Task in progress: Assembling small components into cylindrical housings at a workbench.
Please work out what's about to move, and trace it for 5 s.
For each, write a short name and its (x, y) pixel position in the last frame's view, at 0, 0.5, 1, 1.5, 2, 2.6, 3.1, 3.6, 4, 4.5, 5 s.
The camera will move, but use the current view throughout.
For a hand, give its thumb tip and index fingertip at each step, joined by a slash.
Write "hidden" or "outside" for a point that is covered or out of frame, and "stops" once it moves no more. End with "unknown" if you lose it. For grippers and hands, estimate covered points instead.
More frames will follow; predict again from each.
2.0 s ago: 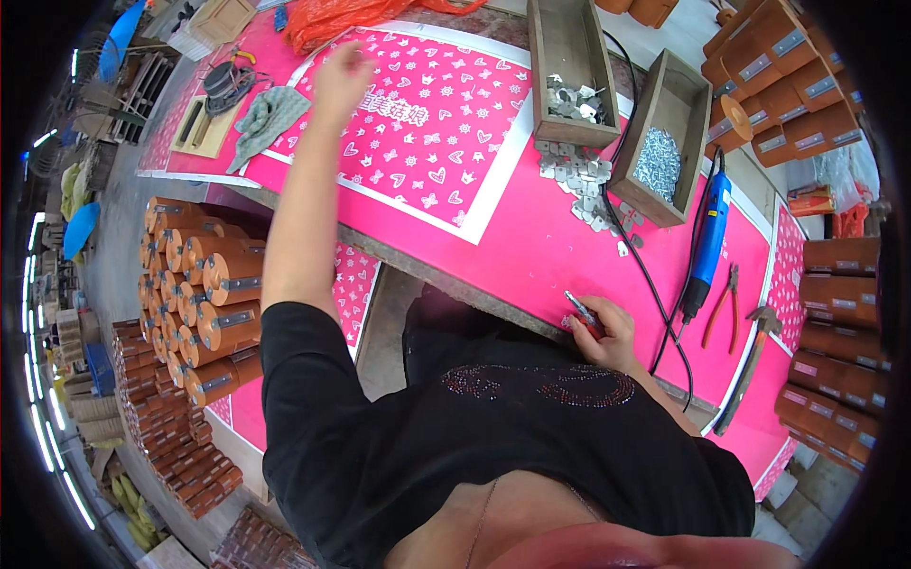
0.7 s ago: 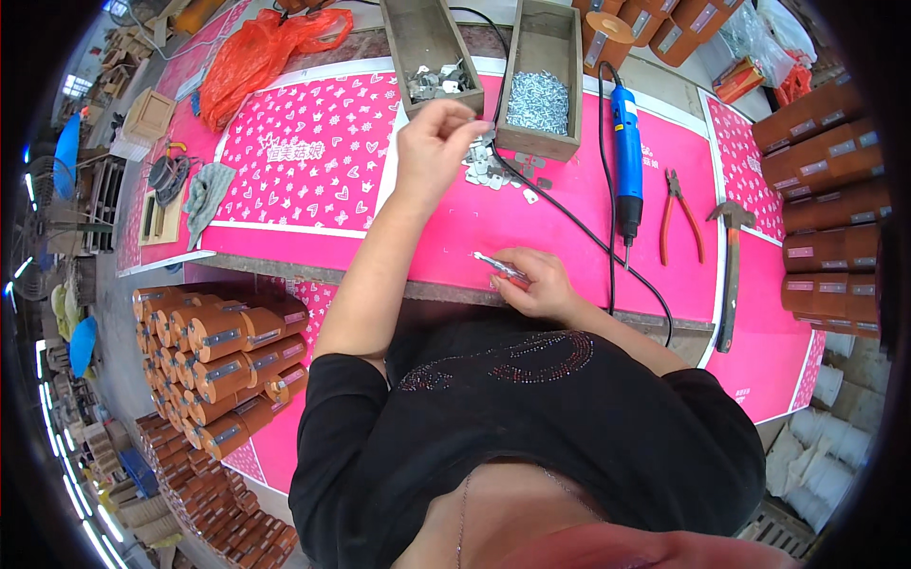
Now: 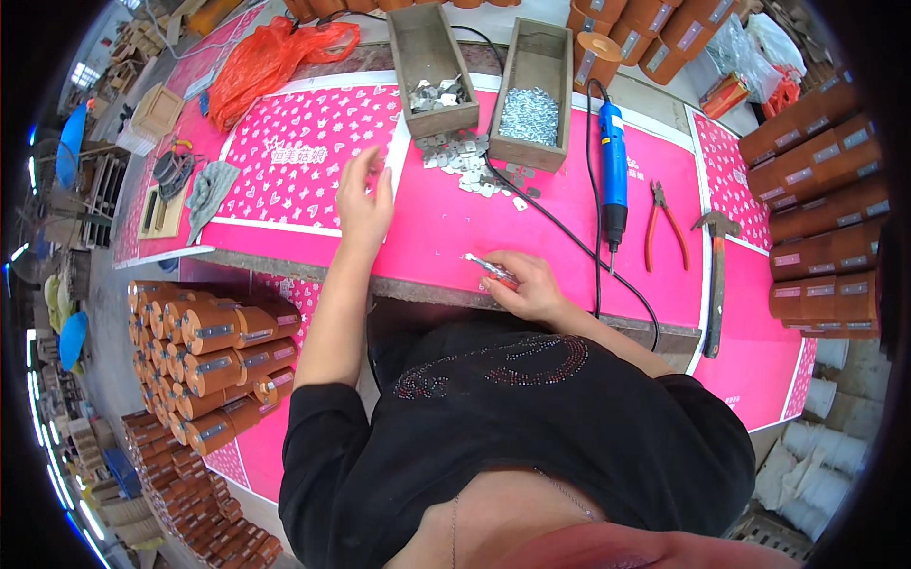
small red-handled tool: (495, 270) (434, 203) (440, 149) (438, 196) (433, 172) (451, 44) (406, 68) stops
left hand: (389, 167)/(380, 146) (381, 215)/(373, 214) (381, 210)/(374, 216) (400, 215)/(397, 218) (391, 213)/(389, 222) (392, 210)/(390, 219) (392, 214)/(390, 216) (319, 335)/(318, 343) (234, 389)/(204, 386) (385, 343)/(347, 323) (404, 303)/(383, 301)
right hand: (487, 281)/(487, 261) (427, 214)/(426, 201) (423, 168)/(423, 138) (421, 211)/(413, 175) (410, 188)/(409, 157) (431, 23)/(441, 23) (346, 230)/(345, 222) (324, 306)/(320, 299) (326, 303)/(330, 298) (340, 307)/(336, 300) (373, 381)/(369, 366)

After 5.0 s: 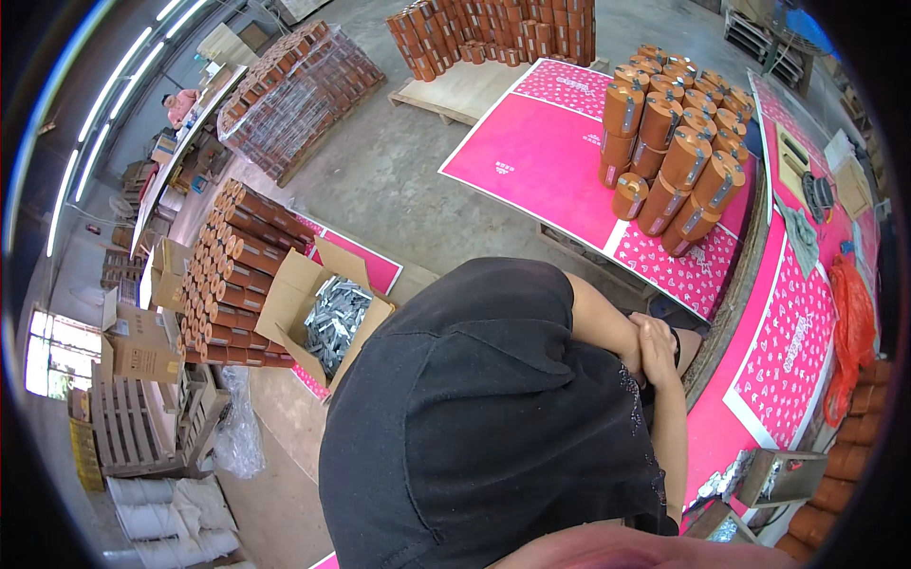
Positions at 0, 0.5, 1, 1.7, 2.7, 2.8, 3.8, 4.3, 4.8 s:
left hand: (648, 366)/(656, 347) (683, 358)/(690, 347) (705, 378)/(731, 348) (719, 367)/(726, 335) (718, 308)/(712, 321) (714, 313)/(711, 312) (724, 351)/(720, 351) (711, 351)/(716, 341) (690, 309)/(716, 298)
right hand: (637, 324)/(641, 322) (684, 326)/(681, 298) (747, 357)/(734, 307) (758, 380)/(751, 314) (753, 360)/(737, 310) (745, 351)/(725, 310) (749, 358)/(734, 320) (735, 347)/(723, 342) (717, 329)/(703, 328)

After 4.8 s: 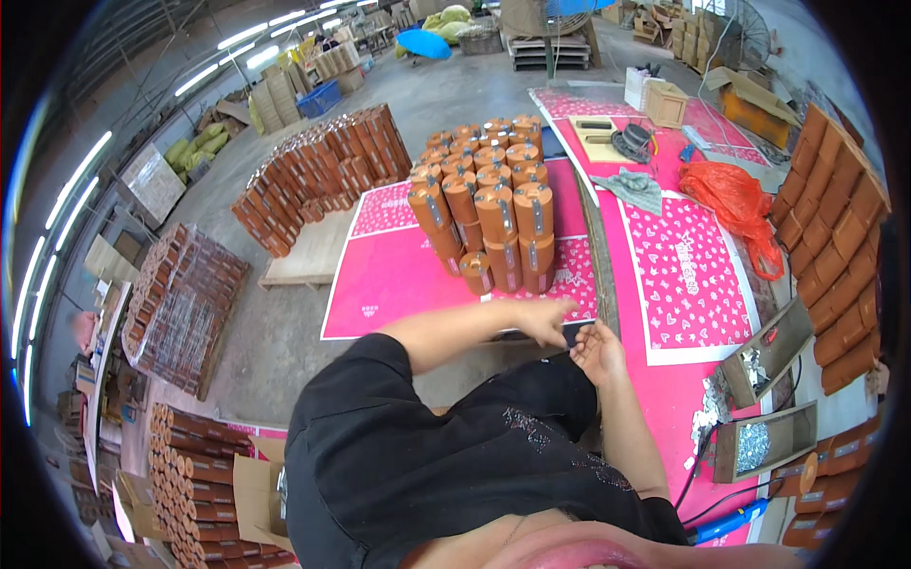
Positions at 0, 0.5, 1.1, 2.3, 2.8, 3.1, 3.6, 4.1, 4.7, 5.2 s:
left hand: (558, 326)/(572, 299) (425, 66)/(415, 42) (605, 361)/(632, 321) (569, 283)/(584, 232) (609, 414)/(604, 383) (663, 413)/(670, 363) (658, 363)/(657, 310) (674, 351)/(673, 348) (661, 382)/(682, 358) (596, 418)/(645, 432)
right hand: (597, 318)/(584, 328) (591, 322)/(582, 331) (600, 317)/(579, 321) (612, 297)/(569, 296) (608, 341)/(551, 342) (664, 316)/(589, 309) (708, 357)/(659, 304) (646, 420)/(689, 398) outside outside

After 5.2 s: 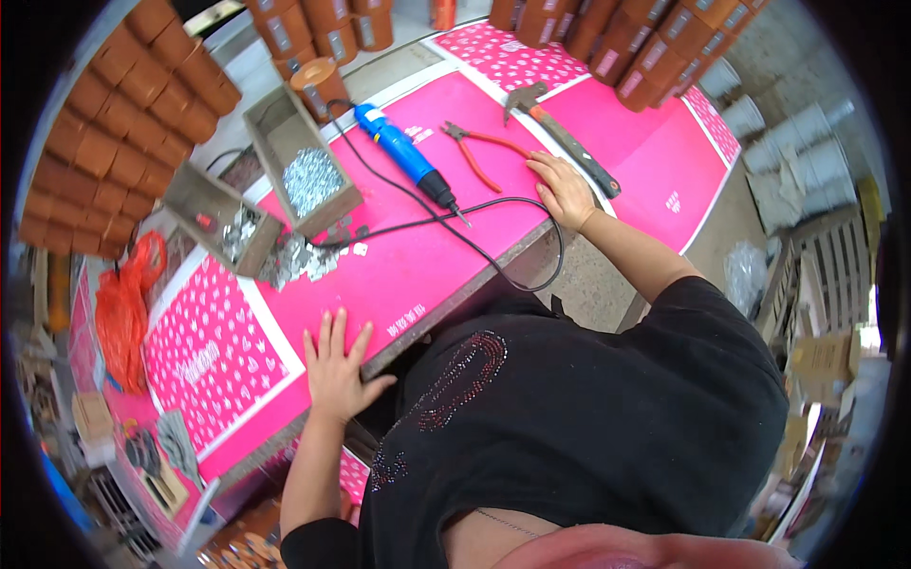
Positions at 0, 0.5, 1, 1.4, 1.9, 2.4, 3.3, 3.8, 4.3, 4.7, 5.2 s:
red and gold drink can: (443, 11) (443, 11) (443, 11) (443, 11) (441, 10) outside (565, 405) outside hidden hidden hidden
left hand: (384, 376)/(362, 321) (378, 373)/(371, 324) (378, 361)/(363, 311) (408, 355)/(391, 292) (413, 360)/(394, 294) unknown
right hand: (541, 186)/(533, 162) (547, 189)/(539, 162) (537, 186)/(535, 162) (467, 17)/(479, 9) (429, 7)/outside outside (560, 439)/(499, 347) outside unknown

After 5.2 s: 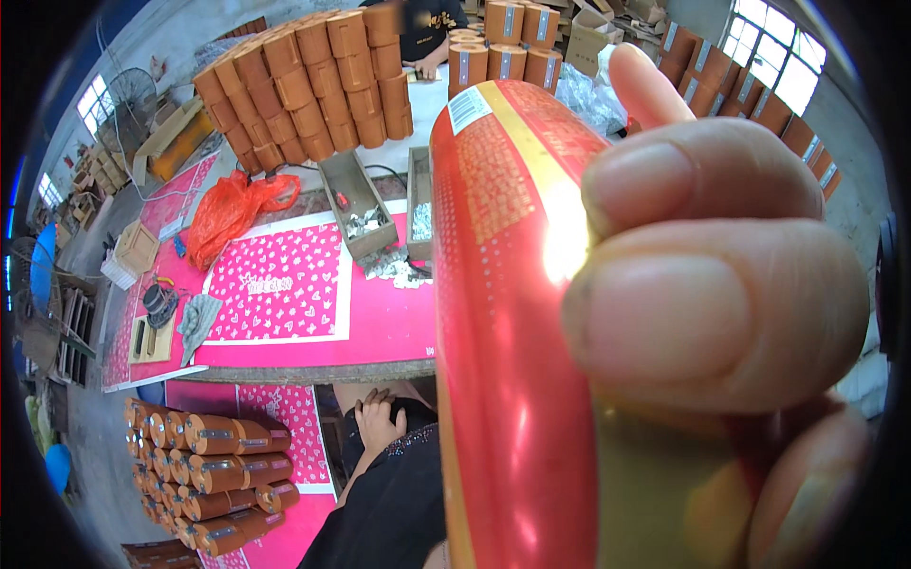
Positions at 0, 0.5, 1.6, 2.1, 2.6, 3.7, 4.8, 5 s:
red and gold drink can: (555, 341) (576, 335) (580, 271) (603, 163) (596, 143) (590, 137) stops
left hand: (401, 411)/(392, 397) (402, 410)/(394, 397) (481, 344)/(470, 305) (475, 337)/(467, 308) (473, 342)/(466, 312) (470, 335)/(464, 309) (444, 330)/(440, 316) (440, 333)/(437, 323)
right hand: (531, 376)/(507, 267) (555, 394)/(514, 252) (568, 348)/(572, 211) (594, 156)/(612, 146) (585, 136)/(609, 132) (637, 244)/(646, 230) (678, 312)/(678, 312) (657, 301)/(660, 297)

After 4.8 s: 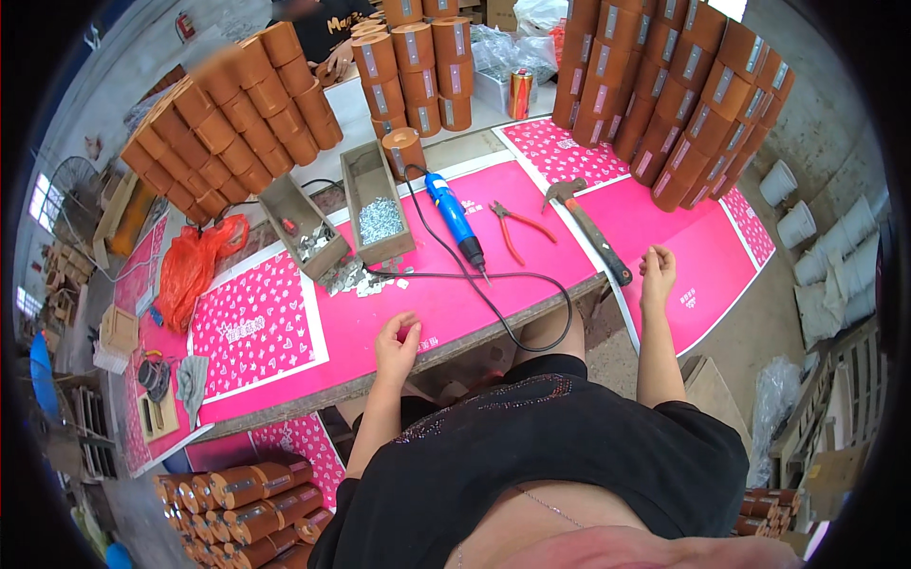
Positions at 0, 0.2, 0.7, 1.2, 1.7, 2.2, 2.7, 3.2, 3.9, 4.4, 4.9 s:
brown cylindrical housing with metal brackets: (413, 47) (413, 47) (413, 47) (413, 47) (415, 45) (364, 144) (416, 303) (418, 302) (411, 301) stops
blue electric screwdriver: (454, 218) (454, 218) (454, 218) (454, 218) (454, 218) (454, 218) (454, 218) (451, 207) (532, 221) (561, 225) (505, 191)
left hand: (416, 327)/(410, 314) (414, 331)/(408, 322) (398, 320)/(388, 335) (400, 326)/(393, 339) (401, 322)/(395, 337) (398, 325)/(393, 337) (388, 333)/(375, 315) (446, 328)/(389, 296) (430, 297)/(379, 260) (525, 300)/(502, 270) (501, 272)/(475, 258)
right hand: (651, 247)/(651, 247) (625, 242)/(628, 238) (495, 268)/(497, 265) (407, 79)/(412, 70) (373, 62)/(377, 36) (377, 134)/(367, 102) (424, 329)/(420, 301) (453, 238)/(467, 203) (538, 232)/(487, 188) (524, 298)/(476, 224) (528, 287)/(536, 241)

